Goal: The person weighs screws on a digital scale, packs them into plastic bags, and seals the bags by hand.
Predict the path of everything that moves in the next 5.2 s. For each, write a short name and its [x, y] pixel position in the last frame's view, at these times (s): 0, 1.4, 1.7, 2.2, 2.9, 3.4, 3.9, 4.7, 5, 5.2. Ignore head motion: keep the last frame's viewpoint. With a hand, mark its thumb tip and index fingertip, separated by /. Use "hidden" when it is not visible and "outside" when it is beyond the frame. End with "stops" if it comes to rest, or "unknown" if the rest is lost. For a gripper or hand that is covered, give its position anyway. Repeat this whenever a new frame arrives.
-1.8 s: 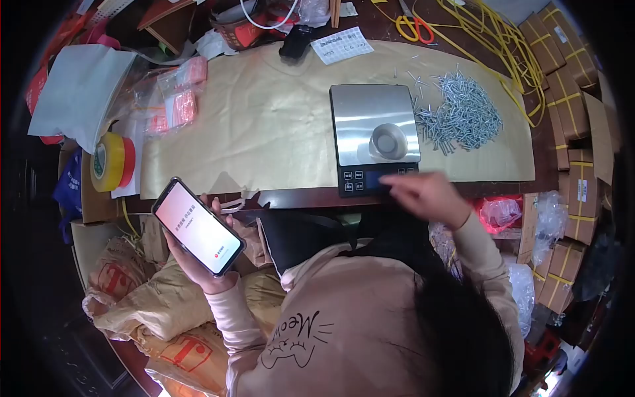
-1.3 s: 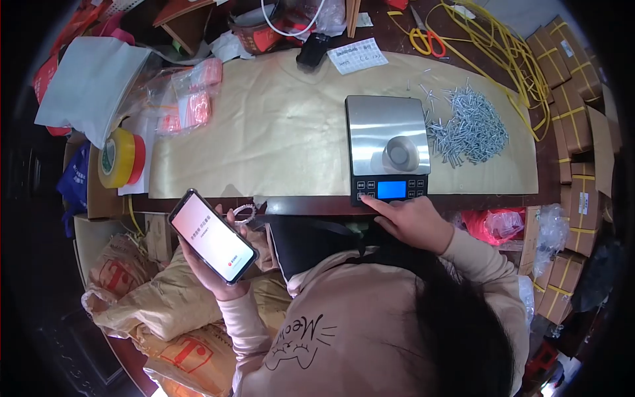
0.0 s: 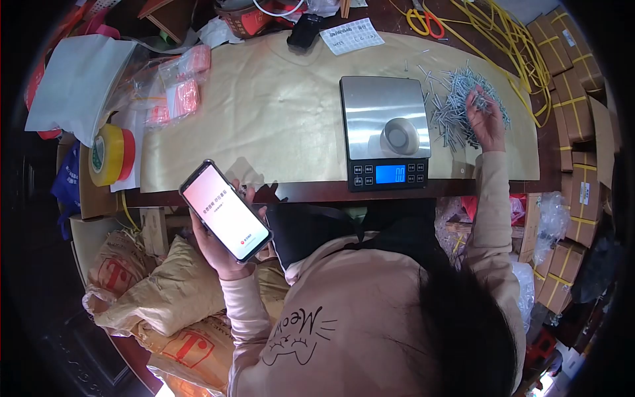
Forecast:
smartphone with bead strap: [225, 211] [195, 163] [196, 158] stops
handful of silver screws: [480, 101] [460, 109] [452, 111] [448, 110] [449, 109] [436, 106] [394, 138] stops
clear wrapper bag with red print: [184, 96] [184, 96] [184, 96] [184, 96] [184, 96] [184, 96] [184, 96] [207, 77] [287, 130] [287, 128]
stack of small red-striped zip bags: [185, 98] [185, 98] [185, 98] [185, 98] [185, 98] [185, 98] [185, 98] [207, 83] [282, 138] [280, 138]
left hand: [193, 212]/[220, 180] [163, 152]/[189, 146] [167, 160]/[170, 162] unknown
right hand: [484, 92]/[473, 85] [458, 97]/[449, 98] [453, 98]/[445, 100] [449, 96]/[439, 97] [448, 99]/[441, 94] [431, 104]/[417, 102] [403, 137]/[393, 130] [427, 138]/[427, 132] [445, 121]/[445, 111] [403, 145]/[406, 131]

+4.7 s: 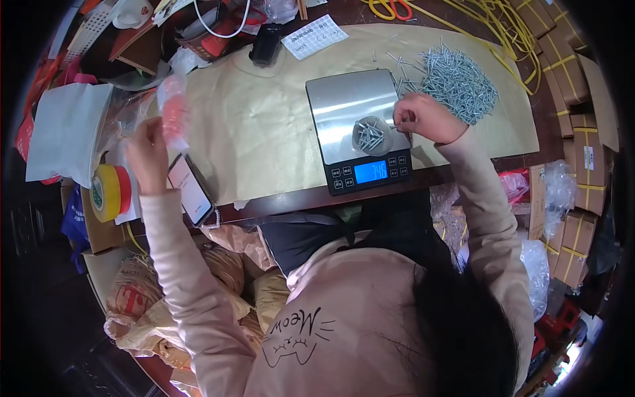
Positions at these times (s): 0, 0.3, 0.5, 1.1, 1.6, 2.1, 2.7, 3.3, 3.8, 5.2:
clear wrapper bag with red print: [175, 111] [262, 145] [259, 144] [260, 150] [244, 155] [241, 166] [255, 171] [261, 185] hidden [335, 217]
stack of small red-striped zip bags: [175, 117] [257, 154] [255, 154] [253, 160] [243, 165] [237, 171] [249, 181] [262, 187] hidden [340, 219]
left hand: [157, 127]/[159, 120] [226, 158]/[229, 148] [234, 136]/[224, 123] [261, 118]/[258, 115] [231, 153]/[219, 158] [223, 161]/[218, 159] [237, 177]/[237, 172] [253, 207]/[251, 197] [282, 226]/[270, 220] [217, 228]/[196, 227]
right hand: [404, 128]/[402, 122] [418, 108]/[417, 96] [375, 141]/[375, 126] [385, 124]/[379, 115] [434, 97]/[434, 91] [438, 87]/[438, 84] [427, 103]/[430, 95] [430, 85]/[430, 82] [361, 128]/[352, 113] [355, 191]/[356, 191]

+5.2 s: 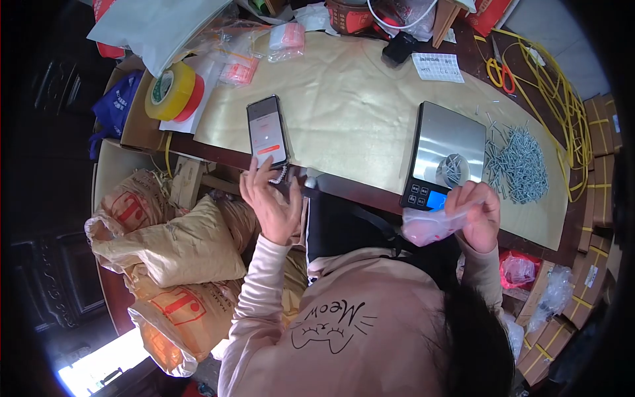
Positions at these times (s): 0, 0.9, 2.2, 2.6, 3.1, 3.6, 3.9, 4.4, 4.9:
smartphone with bead strap: [267, 132] [267, 132] [267, 132] [271, 132] [248, 122] [242, 120] stops
clear wrapper bag with red print: [435, 223] [428, 223] [421, 252] [424, 258] [514, 247] [461, 249] [446, 238] [436, 235] [424, 199]
stack of small red-striped zip bags: [427, 227] [425, 226] [426, 249] [427, 254] [510, 243] [461, 249] [446, 238] [440, 237] [441, 200]
left hand: [292, 183]/[275, 171] [412, 254]/[403, 250] [292, 163]/[267, 146] [293, 163]/[261, 145] [254, 150]/[219, 129] [440, 269]/[453, 253] [435, 269]/[444, 256] [445, 195]/[447, 196] [369, 199]/[388, 186]
right hand: [471, 209]/[462, 210] [456, 197]/[451, 208] [442, 280]/[450, 271] [447, 282]/[456, 271] [536, 284]/[540, 270] [461, 273]/[471, 266] [451, 270]/[464, 261] [450, 258]/[418, 200] [470, 188]/[450, 186]

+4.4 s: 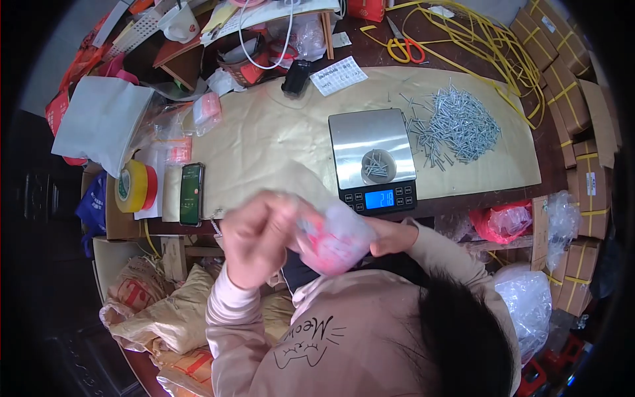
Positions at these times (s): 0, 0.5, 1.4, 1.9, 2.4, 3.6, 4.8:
clear wrapper bag with red print: [332, 238] [333, 208] [346, 219] [347, 220] [430, 195] [346, 230] [329, 259]
stack of small red-striped zip bags: [337, 238] [351, 202] [351, 217] [349, 220] [322, 210] [322, 184] [303, 212]
left hand: [291, 207]/[307, 205] [278, 228]/[293, 210] [341, 231]/[348, 201] [341, 226]/[347, 196] [311, 208]/[326, 191] [259, 192]/[302, 173] [309, 228]/[308, 200]
right hand: [368, 252]/[329, 211] [377, 178]/[363, 185] [376, 186]/[372, 195] [376, 211]/[368, 212] [502, 150]/[492, 178] [332, 190]/[327, 165] [320, 195]/[309, 215]

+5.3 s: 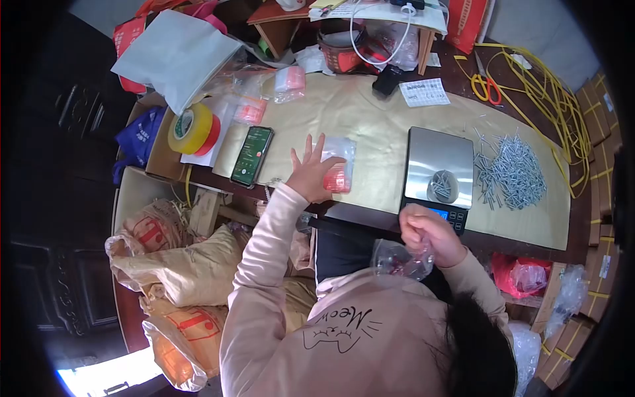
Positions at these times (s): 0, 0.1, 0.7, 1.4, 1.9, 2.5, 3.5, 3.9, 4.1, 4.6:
smartphone with bead strap: [252, 156] [252, 156] [256, 148] [250, 151] [243, 153] [206, 217] [207, 199] [212, 185] stops
clear wrapper bag with red print: [402, 258] [410, 258] [494, 267] hidden hidden hidden hidden hidden hidden hidden
left hand: [331, 190]/[338, 157] [328, 186]/[329, 146] [266, 157]/[250, 148] [258, 155]/[242, 142] [252, 159]/[232, 139] [187, 215]/[211, 203] [198, 200]/[206, 190] [194, 197]/[205, 188] [197, 184]/[210, 182] [221, 196]/[211, 194]
right hand: [412, 217]/[403, 223] [427, 215]/[418, 221] [538, 239]/[533, 241] [537, 315]/[539, 307] [513, 261]/[508, 266] [534, 263]/[532, 262] [525, 273]/[524, 269] [517, 279]/[519, 272] [511, 289]/[514, 280] [509, 269]/[510, 264]

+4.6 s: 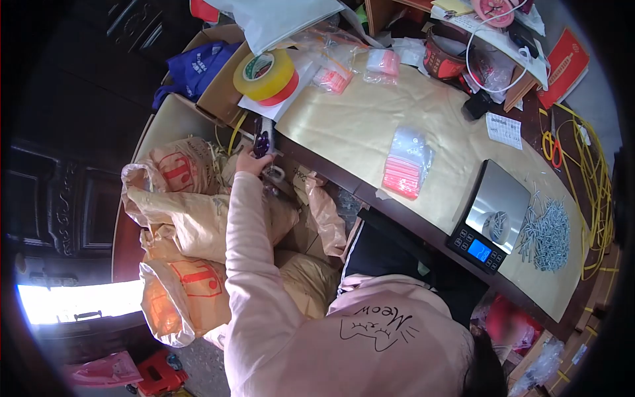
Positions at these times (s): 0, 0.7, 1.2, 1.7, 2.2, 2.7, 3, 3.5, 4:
smartphone with bead strap: [264, 139] [255, 145] [255, 148] [255, 147] [252, 142] [265, 126] stops
left hand: [273, 155]/[260, 149] [260, 158]/[255, 145] [263, 159]/[254, 147] [255, 160]/[263, 147] [259, 155]/[254, 144] [272, 138]/[254, 119] [275, 128]/[260, 111] [324, 160]/[314, 145] [427, 275]/[432, 272]
right hand: [507, 320]/[509, 315] [505, 320]/[507, 315] [503, 322]/[505, 317] [500, 324]/[502, 319] [499, 323]/[500, 318] [500, 323]/[502, 317] [499, 322]/[500, 319] [512, 313]/[510, 305] outside

